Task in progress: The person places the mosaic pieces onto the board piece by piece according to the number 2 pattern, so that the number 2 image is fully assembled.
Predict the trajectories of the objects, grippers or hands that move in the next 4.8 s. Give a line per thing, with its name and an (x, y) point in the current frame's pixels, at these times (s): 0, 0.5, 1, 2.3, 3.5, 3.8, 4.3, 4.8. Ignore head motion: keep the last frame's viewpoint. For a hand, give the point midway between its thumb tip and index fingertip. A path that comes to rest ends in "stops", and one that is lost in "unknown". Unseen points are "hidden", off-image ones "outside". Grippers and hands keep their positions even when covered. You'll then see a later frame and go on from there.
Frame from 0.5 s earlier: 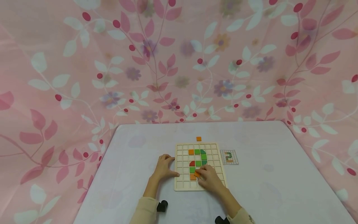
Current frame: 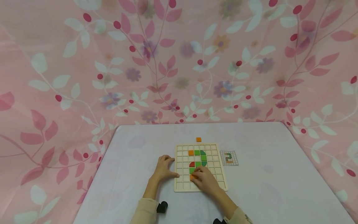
right hand: (190, 178) (188, 180) (191, 182) (193, 180) (198, 139) (198, 141) (201, 142) (201, 141)

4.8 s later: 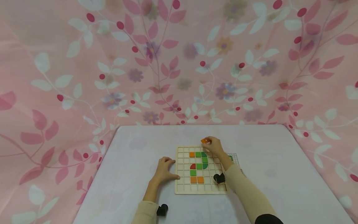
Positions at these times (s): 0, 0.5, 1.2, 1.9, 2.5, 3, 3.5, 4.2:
orange square mosaic tile: (204, 141) (206, 156) (208, 177) (206, 179) hidden hidden (206, 180) (207, 180)
right hand: (203, 143) (205, 158) (208, 179) (202, 179) (199, 180) (200, 181) (202, 182) (204, 182)

